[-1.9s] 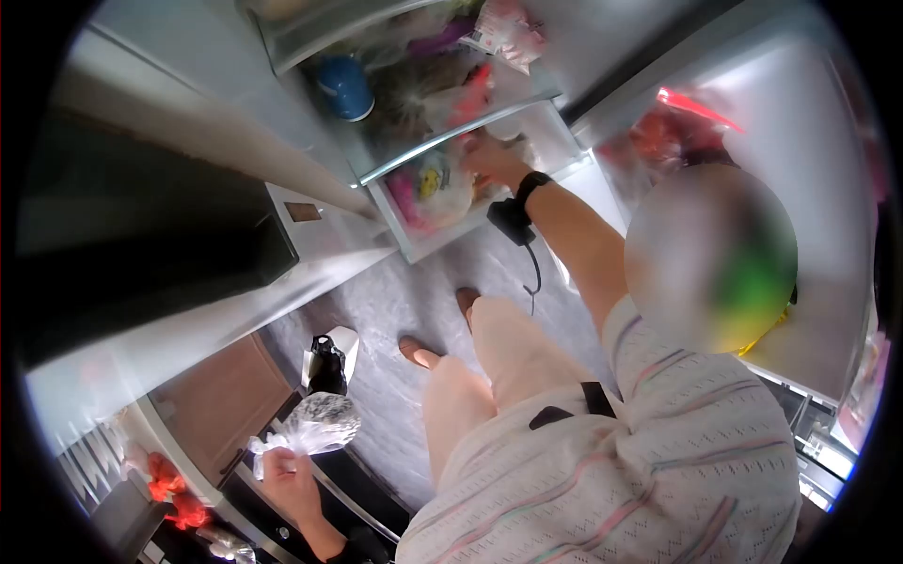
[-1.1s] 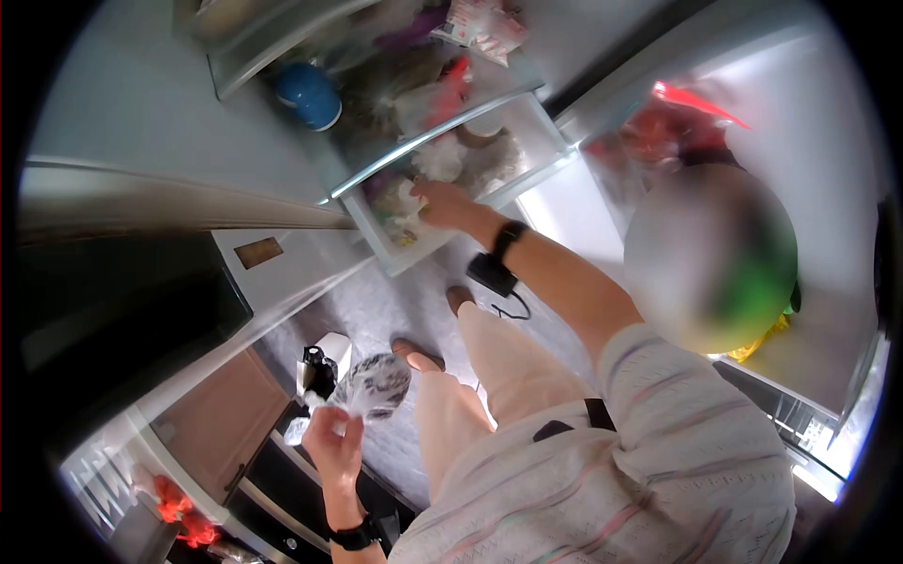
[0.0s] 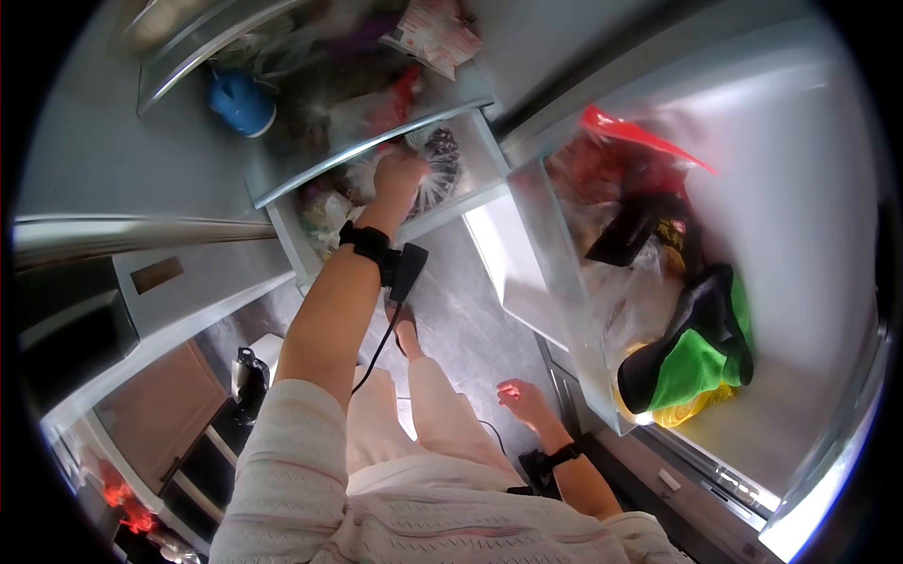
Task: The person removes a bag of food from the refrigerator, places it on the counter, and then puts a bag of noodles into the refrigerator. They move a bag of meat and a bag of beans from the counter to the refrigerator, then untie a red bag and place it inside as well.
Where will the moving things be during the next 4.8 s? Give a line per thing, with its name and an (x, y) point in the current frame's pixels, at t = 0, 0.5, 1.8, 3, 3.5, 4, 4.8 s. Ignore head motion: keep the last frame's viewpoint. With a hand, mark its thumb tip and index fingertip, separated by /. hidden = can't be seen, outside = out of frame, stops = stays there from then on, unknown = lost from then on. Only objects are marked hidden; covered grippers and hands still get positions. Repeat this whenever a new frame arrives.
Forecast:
clear bag of dark speckled food: (435, 164) (448, 156) (420, 142) hidden hidden hidden hidden
clear bag of tan noodles: hidden hidden hidden (65, 420) (65, 420) (65, 426) (156, 494)
left hand: (426, 162)/(420, 162) (416, 154)/(409, 154) (415, 137)/(409, 125) (182, 537)/(175, 531) (168, 524)/(154, 526) (167, 522)/(153, 523) (181, 516)/(168, 495)
right hand: (501, 392)/(499, 386) (496, 397)/(494, 391) (496, 393)/(494, 390) (225, 442)/(225, 435) (108, 453)/(105, 447) unknown

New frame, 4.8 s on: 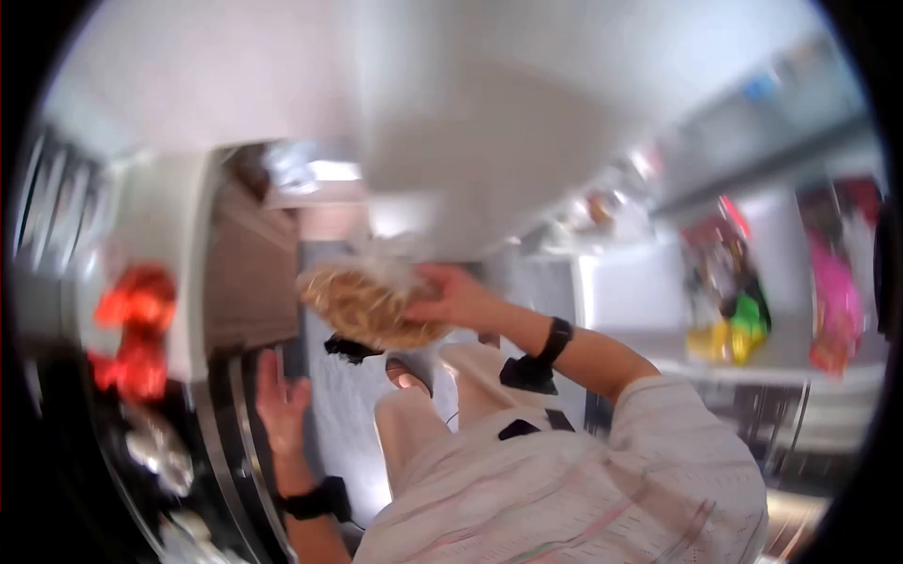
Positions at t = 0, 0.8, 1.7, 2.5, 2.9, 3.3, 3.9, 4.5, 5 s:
clear bag of tan noodles: (370, 305) (627, 265) (610, 231) (603, 237) (604, 232) stops
left hand: (301, 381)/(274, 353) (641, 263)/(632, 256) (623, 229)/(615, 217) (608, 232)/(604, 224) (609, 221)/(611, 213) (617, 228)/(624, 222) (630, 205)/(631, 193) (616, 193)/(617, 178) (608, 195)/(609, 186)
right hand: (406, 311)/(396, 278) (649, 280)/(639, 266) (619, 310)/(611, 308) (620, 313)/(611, 312) unknown

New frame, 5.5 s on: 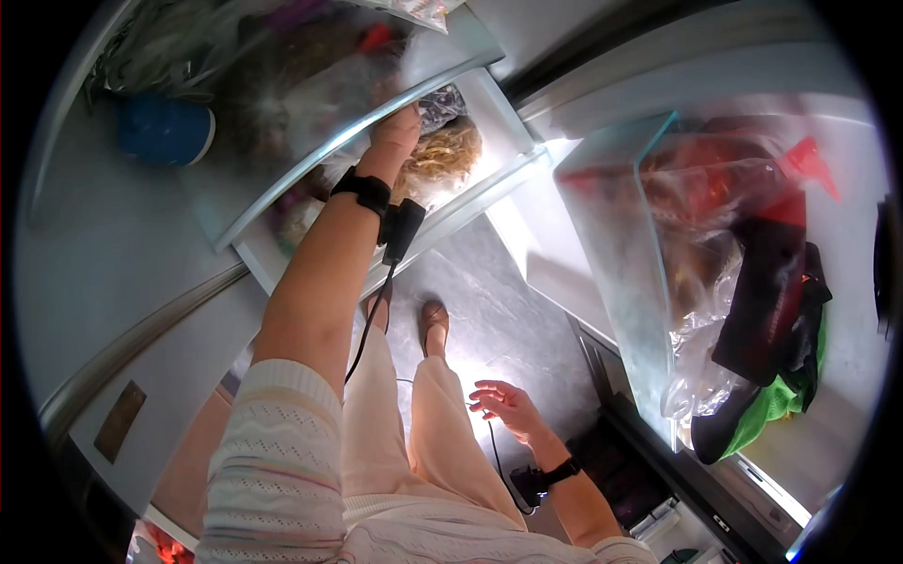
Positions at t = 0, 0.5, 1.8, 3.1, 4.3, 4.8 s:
clear bag of red beans: hidden hidden outside outside outside (405, 519)
left hand: (409, 87)/(405, 87) (428, 171)/(422, 153) outside outside outside/(194, 563) (154, 538)/(147, 535)
right hand: (483, 394)/(475, 383) (478, 403)/(469, 386) outside outside outside (422, 514)/(423, 501)

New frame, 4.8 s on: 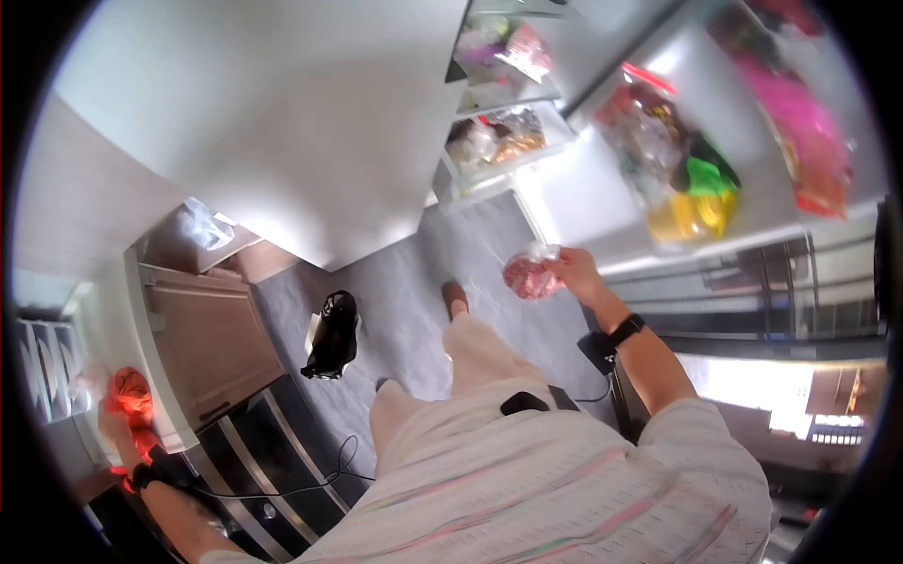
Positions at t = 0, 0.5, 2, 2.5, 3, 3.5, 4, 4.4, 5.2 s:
clear bag of red beans: (532, 275) (534, 196) (568, 220) (551, 180) (503, 131) (485, 147) (487, 150) (489, 137) (489, 139)
orange plastic bag of food: (131, 395) (159, 391) (537, 137) (534, 145) stops
left hand: (118, 389)/(108, 384) (125, 402)/(123, 405) (544, 116)/(537, 121) (533, 140)/(525, 136) (482, 148)/(480, 148) (476, 171)/(476, 173) (479, 170)/(478, 171) (484, 163)/(483, 157) (191, 458)/(181, 460)
right hand: (547, 261)/(544, 258) (541, 180)/(543, 186) (577, 213)/(577, 214) (562, 172)/(565, 176) (514, 122)/(514, 123) (501, 133)/(496, 132) (505, 134)/(496, 133) (508, 132)/(499, 129) (494, 234)/(488, 232)

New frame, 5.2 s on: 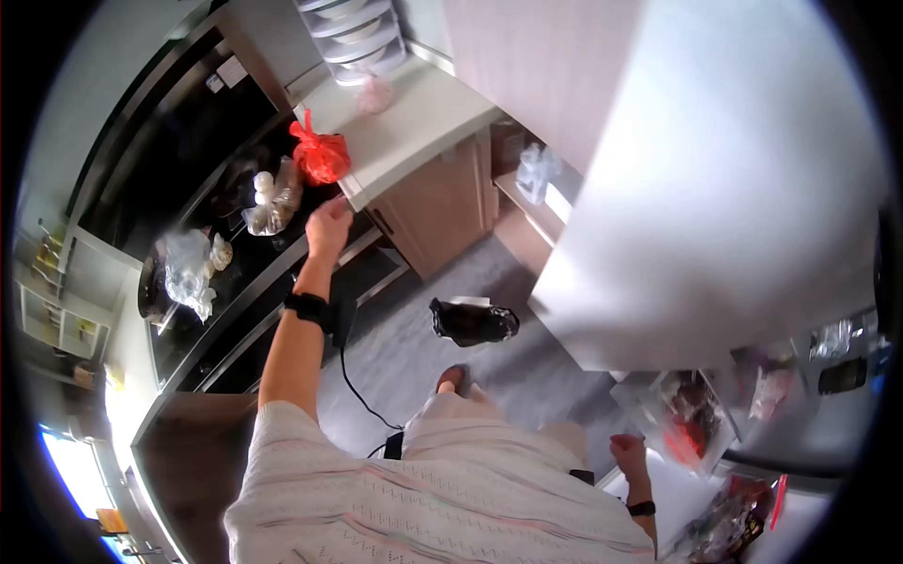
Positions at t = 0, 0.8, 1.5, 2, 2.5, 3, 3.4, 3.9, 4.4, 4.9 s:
small translucent bag of pink food: (372, 94) (430, 146) (497, 213) (684, 446) (645, 431) (645, 432) (641, 437) (640, 435) (634, 431) (632, 430)
pink and white printed packet: (770, 391) (770, 391) (770, 391) (770, 391) (774, 393) (766, 392) (725, 435) (707, 417) (719, 410) (709, 405)
left hand: (348, 209)/(342, 198) (388, 93)/(392, 89) (479, 178)/(485, 179) (662, 428)/(660, 427) (630, 427)/(629, 428) (632, 431)/(632, 431) (628, 436)/(628, 436) (628, 433)/(628, 433) (623, 430)/(622, 430) (623, 432)/(620, 433)
right hand: (612, 442)/(612, 436) (548, 484)/(555, 480) (582, 384)/(587, 371) (688, 432)/(683, 427) (770, 405)/(775, 415) (767, 400)/(762, 408) (715, 451)/(708, 450) (711, 420)/(706, 421) (721, 413)/(718, 409) (710, 408)/(705, 406)

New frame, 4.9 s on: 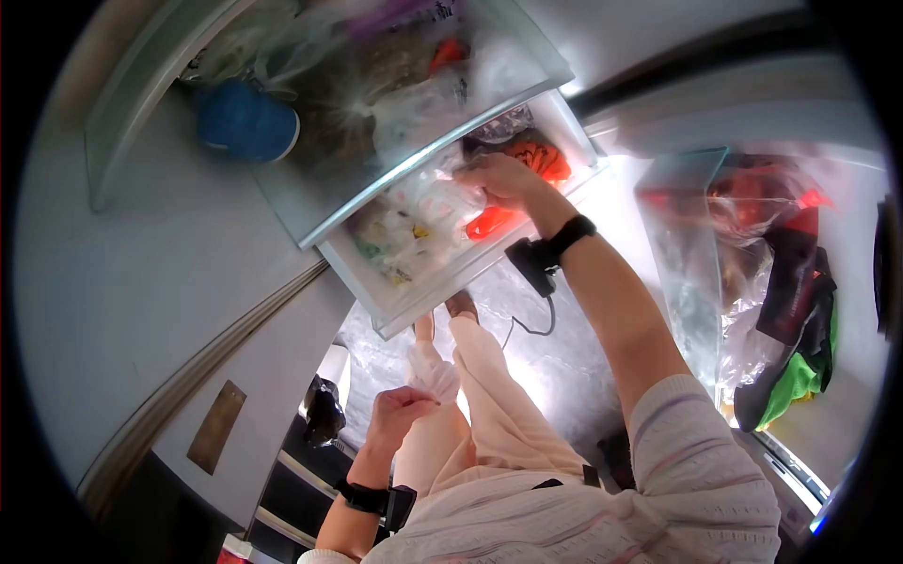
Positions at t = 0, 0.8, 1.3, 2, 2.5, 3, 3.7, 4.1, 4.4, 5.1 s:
small translucent bag of pink food: (435, 375) (427, 382) (424, 379) (424, 380) (437, 386) (419, 208) (382, 202) (401, 208) (382, 216) (375, 243)
pink and white printed packet: (437, 199) (372, 193) (331, 176) (327, 187) stops
left hand: (431, 401)/(433, 397) (426, 405)/(429, 402) (426, 405)/(428, 402) (426, 406)/(427, 402) (408, 415)/(413, 406) (407, 231)/(405, 217) (375, 217)/(361, 196) (405, 248)/(398, 215) (420, 222)/(423, 205) (418, 304)/(421, 285)
right hand: (456, 165)/(451, 166) (369, 202)/(363, 188) (332, 195)/(324, 182) (346, 222)/(336, 193) (420, 236)/(417, 209) (541, 354)/(536, 342) (550, 367)/(546, 357) (549, 370)/(545, 360) unknown

